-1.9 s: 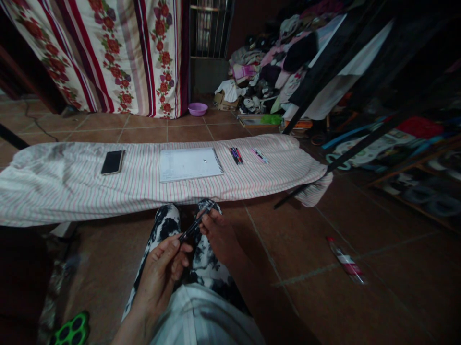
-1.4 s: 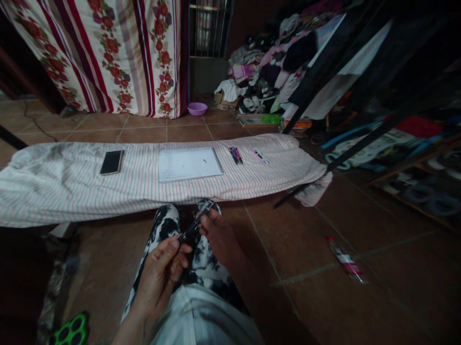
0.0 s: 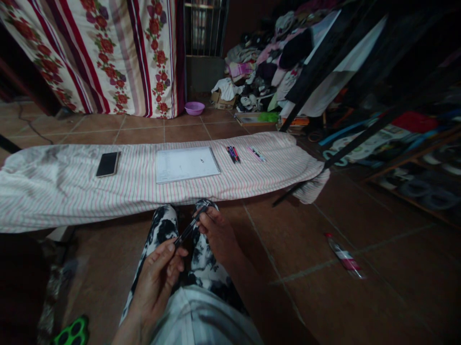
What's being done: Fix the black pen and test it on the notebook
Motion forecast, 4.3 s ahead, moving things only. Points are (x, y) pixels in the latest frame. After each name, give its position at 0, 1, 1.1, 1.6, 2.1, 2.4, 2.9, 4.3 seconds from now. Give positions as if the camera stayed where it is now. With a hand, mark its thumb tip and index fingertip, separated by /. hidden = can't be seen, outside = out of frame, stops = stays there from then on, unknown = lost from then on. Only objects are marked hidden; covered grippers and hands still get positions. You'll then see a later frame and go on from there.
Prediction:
black pen: (178, 241) (168, 240) (167, 240) (170, 239) (169, 239) (166, 239) (168, 240) (172, 238)
black rubber pen grip: (194, 223) (211, 202) (210, 203) (202, 207) (200, 206) (195, 208) (201, 202) (195, 209)
left hand: (179, 246)/(179, 242) (163, 254)/(163, 248) (161, 255)/(162, 248) (160, 254)/(164, 249) (160, 254)/(162, 250) (159, 257)/(158, 250) (159, 255)/(161, 249) (165, 251)/(167, 245)
right hand: (200, 213)/(197, 214) (213, 204)/(212, 200) (212, 204)/(211, 202) (206, 207)/(204, 204) (200, 211)/(199, 202) (198, 212)/(193, 206) (202, 202)/(201, 196) (198, 207)/(196, 201)

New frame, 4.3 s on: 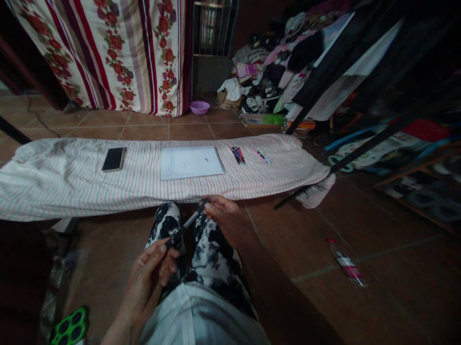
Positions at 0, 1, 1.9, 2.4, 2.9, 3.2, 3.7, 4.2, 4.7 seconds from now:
black rubber pen grip: (201, 207) (200, 208) (215, 198) (206, 205) (204, 210) (205, 209) (206, 212) (206, 214) (204, 217)
right hand: (205, 205)/(202, 199) (205, 208)/(201, 202) (218, 194)/(215, 188) (209, 207)/(209, 203) (207, 210)/(206, 207) (209, 209)/(207, 206) (208, 213)/(205, 208) (205, 218)/(202, 212) (203, 222)/(201, 217)

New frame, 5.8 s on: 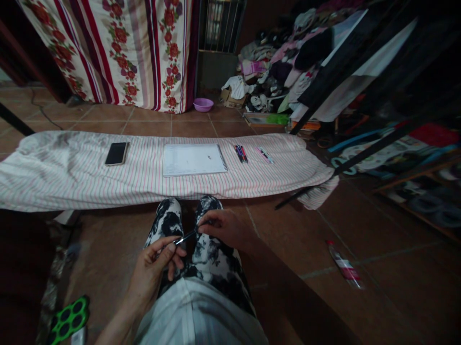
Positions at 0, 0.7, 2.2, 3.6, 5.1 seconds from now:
black pen: (179, 241) (180, 235) (193, 229) (193, 230) (189, 228)
black rubber pen grip: (192, 232) (193, 223) (200, 220) (202, 218) (198, 215)
left hand: (179, 243)/(182, 240) (179, 240)/(182, 233) (193, 235)/(196, 238) (194, 235)/(197, 239) (190, 230)/(192, 242)
right hand: (198, 229)/(198, 229) (201, 216)/(195, 209) (204, 209)/(200, 206) (209, 210)/(204, 204) (207, 206)/(200, 203)

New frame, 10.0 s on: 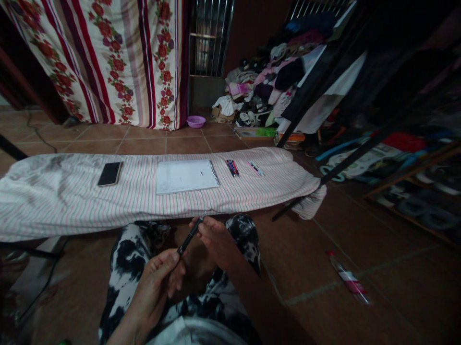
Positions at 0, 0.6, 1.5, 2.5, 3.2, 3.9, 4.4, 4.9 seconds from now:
black pen: (181, 250) (181, 251) (182, 250) (187, 238) (182, 167) (184, 169) (185, 169) (188, 172)
black rubber pen grip: (189, 237) (189, 237) (190, 237) (195, 226) (187, 158) (189, 162) (191, 163) (197, 172)
small silver pen tip cone: (202, 172) (202, 172) (202, 172) (202, 172) (202, 172) (203, 170) (209, 161) (213, 160)
left hand: (183, 252)/(186, 258) (184, 252)/(187, 257) (184, 253)/(188, 257) (190, 237)/(193, 245) (183, 168)/(183, 173) (185, 170)/(186, 173) (186, 170)/(184, 171) (183, 174)/(184, 171)
right hand: (198, 224)/(194, 222) (197, 225)/(194, 224) (198, 225)/(193, 222) (204, 215)/(199, 216) (206, 172)/(206, 171) (203, 172)/(203, 172) (209, 163)/(209, 164) (213, 162)/(213, 162)

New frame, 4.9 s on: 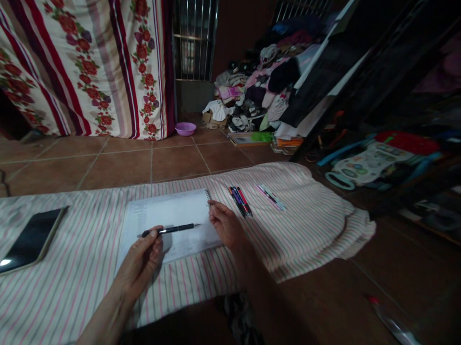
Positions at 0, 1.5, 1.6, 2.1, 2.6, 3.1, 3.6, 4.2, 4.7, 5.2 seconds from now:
black pen: (168, 230) (163, 220) (163, 220) (164, 220) (165, 220) (166, 220) (168, 221) (171, 223) (175, 234) (173, 236)
black rubber pen grip: (185, 227) (178, 216) (178, 216) (179, 216) (180, 216) (181, 215) (184, 215) (187, 215) (189, 222) (184, 228)
small silver pen tip cone: (210, 203) (198, 211) (198, 211) (198, 211) (197, 211) (196, 211) (195, 212) (197, 211) (197, 215) (193, 222)
left hand: (159, 234)/(160, 229) (150, 226)/(153, 222) (150, 225)/(153, 222) (151, 226)/(154, 223) (152, 225)/(154, 223) (154, 223)/(155, 222) (159, 223)/(158, 223) (168, 228)/(165, 223) (177, 242)/(176, 233) (174, 242)/(178, 234)
right hand: (211, 208)/(210, 203) (200, 212)/(198, 209) (200, 212)/(198, 209) (199, 212)/(198, 209) (198, 212)/(197, 210) (199, 212)/(196, 209) (198, 212)/(195, 209) (200, 211)/(197, 207) (199, 214)/(196, 212) (195, 219)/(193, 220)

